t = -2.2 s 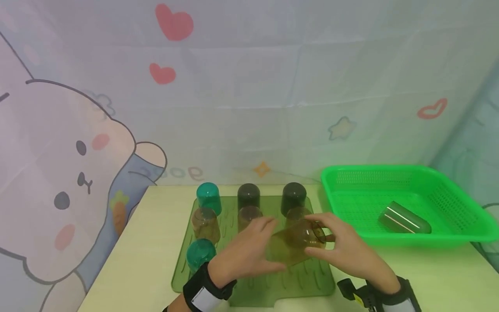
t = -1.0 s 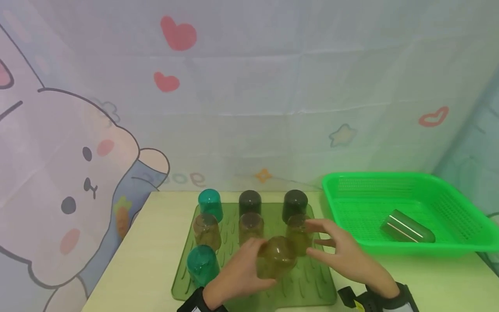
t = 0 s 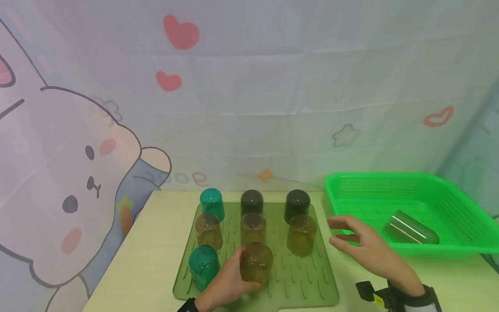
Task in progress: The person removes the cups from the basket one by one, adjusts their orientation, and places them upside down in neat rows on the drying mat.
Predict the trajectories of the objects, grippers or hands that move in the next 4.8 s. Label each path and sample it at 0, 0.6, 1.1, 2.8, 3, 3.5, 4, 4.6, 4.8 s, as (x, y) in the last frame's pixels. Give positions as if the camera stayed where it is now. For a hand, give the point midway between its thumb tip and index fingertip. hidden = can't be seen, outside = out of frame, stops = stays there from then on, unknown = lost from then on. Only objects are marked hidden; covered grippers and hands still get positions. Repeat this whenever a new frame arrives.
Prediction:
clear smoky gray cup: (412, 231) (412, 231) (412, 231) hidden (410, 227) (415, 225) (400, 220) (382, 206) (379, 201)
left hand: (262, 257) (261, 253) (260, 241) (252, 249) unknown
right hand: (327, 223) (331, 225) (348, 227) (389, 215) (390, 214) (399, 214) (394, 206) (379, 199) (381, 196)

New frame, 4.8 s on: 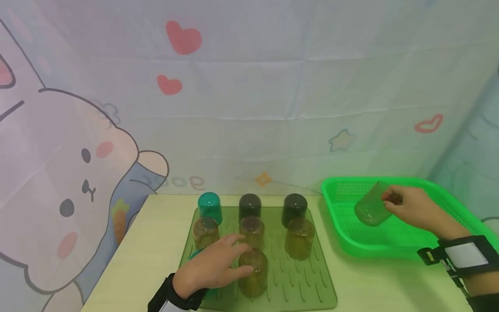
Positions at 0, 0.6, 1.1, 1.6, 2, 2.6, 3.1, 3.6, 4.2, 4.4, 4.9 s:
clear smoky gray cup: (375, 205) (352, 209) (321, 219) (290, 227) (283, 230) (280, 235) (278, 235) (279, 238) (307, 256) (312, 266) (311, 274)
left hand: (260, 252) (267, 241) (273, 230) (280, 223) (278, 222) (275, 222) (276, 222) (278, 223) (263, 235) (260, 239) (253, 242)
right hand: (377, 199) (364, 205) (337, 216) (310, 226) (304, 228) (298, 228) (287, 233) (289, 234) (307, 249) (309, 257) (308, 262)

